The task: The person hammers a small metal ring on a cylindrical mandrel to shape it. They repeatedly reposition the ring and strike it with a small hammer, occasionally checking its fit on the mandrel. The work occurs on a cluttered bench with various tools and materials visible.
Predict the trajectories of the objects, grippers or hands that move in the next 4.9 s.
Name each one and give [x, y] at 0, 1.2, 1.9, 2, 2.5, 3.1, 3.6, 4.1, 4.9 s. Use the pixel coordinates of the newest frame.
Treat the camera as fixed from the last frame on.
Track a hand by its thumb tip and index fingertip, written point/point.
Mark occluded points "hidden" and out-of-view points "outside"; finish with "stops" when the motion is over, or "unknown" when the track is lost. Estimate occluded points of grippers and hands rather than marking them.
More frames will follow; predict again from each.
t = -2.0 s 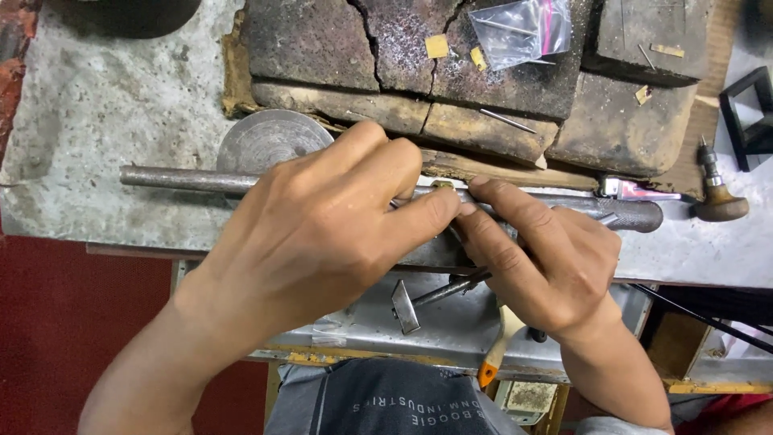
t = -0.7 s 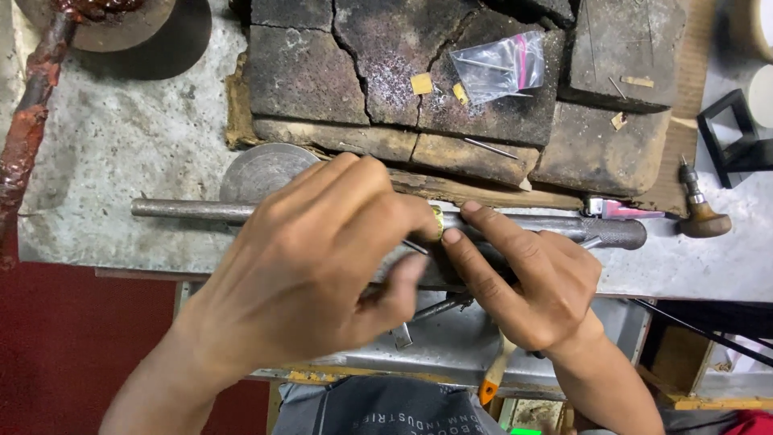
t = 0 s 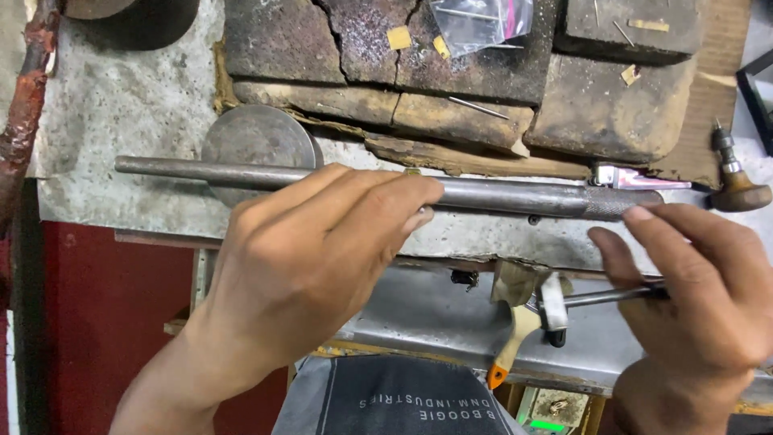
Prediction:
small steel hammer with black handle: [610, 296] [614, 271] [593, 215] [592, 212] [598, 211] [587, 205] [582, 204] [560, 209] [637, 211]
patterned gold ring: [412, 174] hidden hidden hidden [420, 187] hidden hidden hidden hidden
small thin steel punch: [422, 211] [448, 180] [445, 196] [449, 202] [447, 225] [448, 180] [451, 174] [450, 186] [414, 185]
left hand: [424, 206]/[432, 195] [443, 182]/[418, 207] [432, 192]/[439, 188] [429, 193]/[439, 190] [439, 204]/[434, 214] [446, 178]/[435, 185] [452, 175]/[415, 204] [437, 174]/[429, 193] [416, 190]/[420, 185]
right hand: [598, 223]/[634, 215] [617, 278]/[631, 244] [627, 250]/[641, 203] [627, 247]/[640, 204] [629, 242]/[643, 206] [625, 239]/[638, 199] [619, 238]/[635, 197] [621, 255]/[637, 195] [680, 256]/[692, 213]

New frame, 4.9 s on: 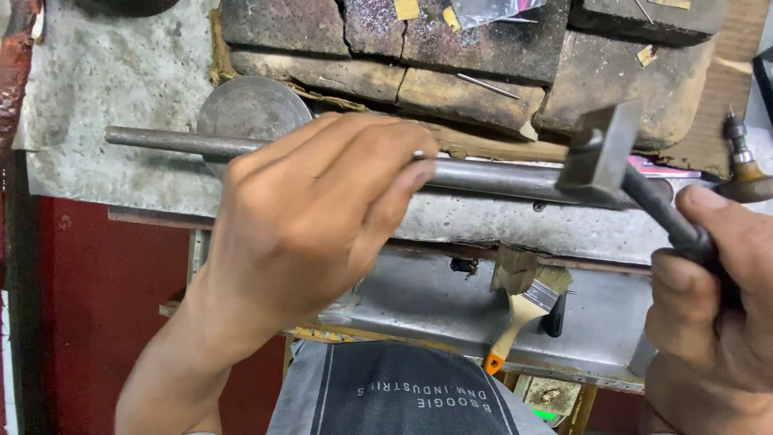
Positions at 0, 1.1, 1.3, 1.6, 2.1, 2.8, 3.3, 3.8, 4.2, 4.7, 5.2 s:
small steel hammer with black handle: [646, 196] [563, 179] [571, 243] [443, 279] [430, 210] [422, 186] [408, 155] [478, 260] [473, 244] stops
patterned gold ring: hidden [432, 138] [425, 144] [421, 146] [415, 155] [412, 159] [417, 172] [416, 145] [438, 136] [436, 132] [422, 136]
long tapered steel mandrel: [417, 168] [417, 168] [417, 168] [410, 169] [400, 178] [394, 180] [395, 184] [405, 178] [420, 173] [418, 169] [408, 166]
small thin steel punch: [418, 155] [424, 190] [401, 192] [400, 195] hidden hidden hidden hidden hidden hidden [405, 178]
left hand: [420, 159]/[425, 156] [409, 175]/[420, 162] [395, 181]/[409, 165] [383, 184]/[407, 169] [394, 198]/[385, 183] [361, 199]/[393, 183] [376, 202]/[389, 186] [380, 189]/[405, 171] [418, 172]/[428, 157] [417, 160]/[427, 149] [399, 166]/[414, 148]
right hand: [688, 242]/[704, 198] [601, 219]/[597, 191] [585, 237]/[573, 225] [462, 205]/[462, 183] [442, 182]/[440, 157] [450, 191]/[430, 158] [448, 200]/[452, 195] [501, 199]/[522, 167] [509, 185]/[532, 153] [508, 182]/[529, 152] [501, 186]/[526, 156]

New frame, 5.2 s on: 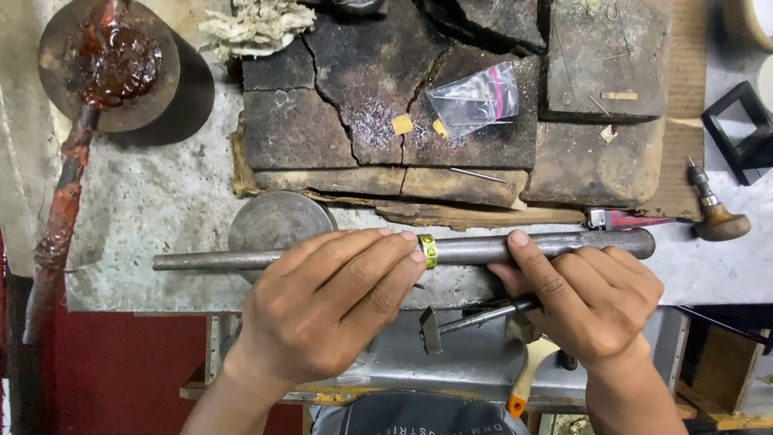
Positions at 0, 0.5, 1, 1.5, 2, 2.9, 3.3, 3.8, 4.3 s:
small steel hammer with black handle: [476, 319] [477, 315] [535, 335] [544, 339] [587, 312] [528, 279] [574, 281] [545, 279] [555, 297]
small thin steel punch: [417, 285] hidden hidden hidden hidden hidden [454, 272] hidden hidden
left hand: [411, 276]/[421, 258] [416, 303]/[420, 286] [441, 284]/[454, 285] [447, 273]/[449, 273] [444, 262]/[437, 263] [418, 263]/[442, 262] [441, 267]/[440, 268] [420, 261]/[438, 263] [415, 259]/[439, 255]
right hand: [498, 261]/[515, 234] [500, 263]/[515, 234] [552, 282]/[568, 259] [564, 287]/[580, 262] [612, 315]/[608, 279] [607, 338]/[615, 286] [629, 334]/[650, 280] [622, 328]/[638, 279] [602, 342]/[608, 285]

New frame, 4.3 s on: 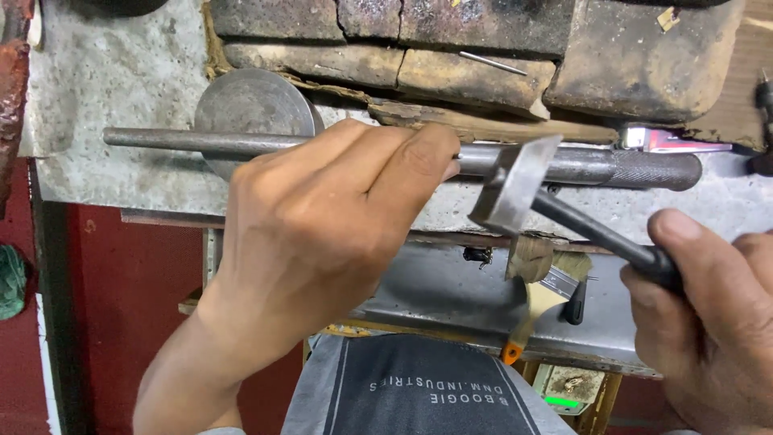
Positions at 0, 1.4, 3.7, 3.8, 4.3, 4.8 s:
small steel hammer with black handle: [577, 221] [590, 199] [737, 240] [635, 222] [585, 202] [583, 203]
left hand: [409, 126]/[441, 125] [431, 127]/[429, 150] [400, 157]/[413, 161] [387, 165]/[409, 171] [413, 156]/[427, 158] [411, 166]/[412, 158]
right hand: [627, 272]/[646, 207] [658, 260]/[679, 197] [693, 231]/[716, 206] [657, 237]/[681, 202] [619, 208]/[643, 187] [616, 209]/[638, 185]

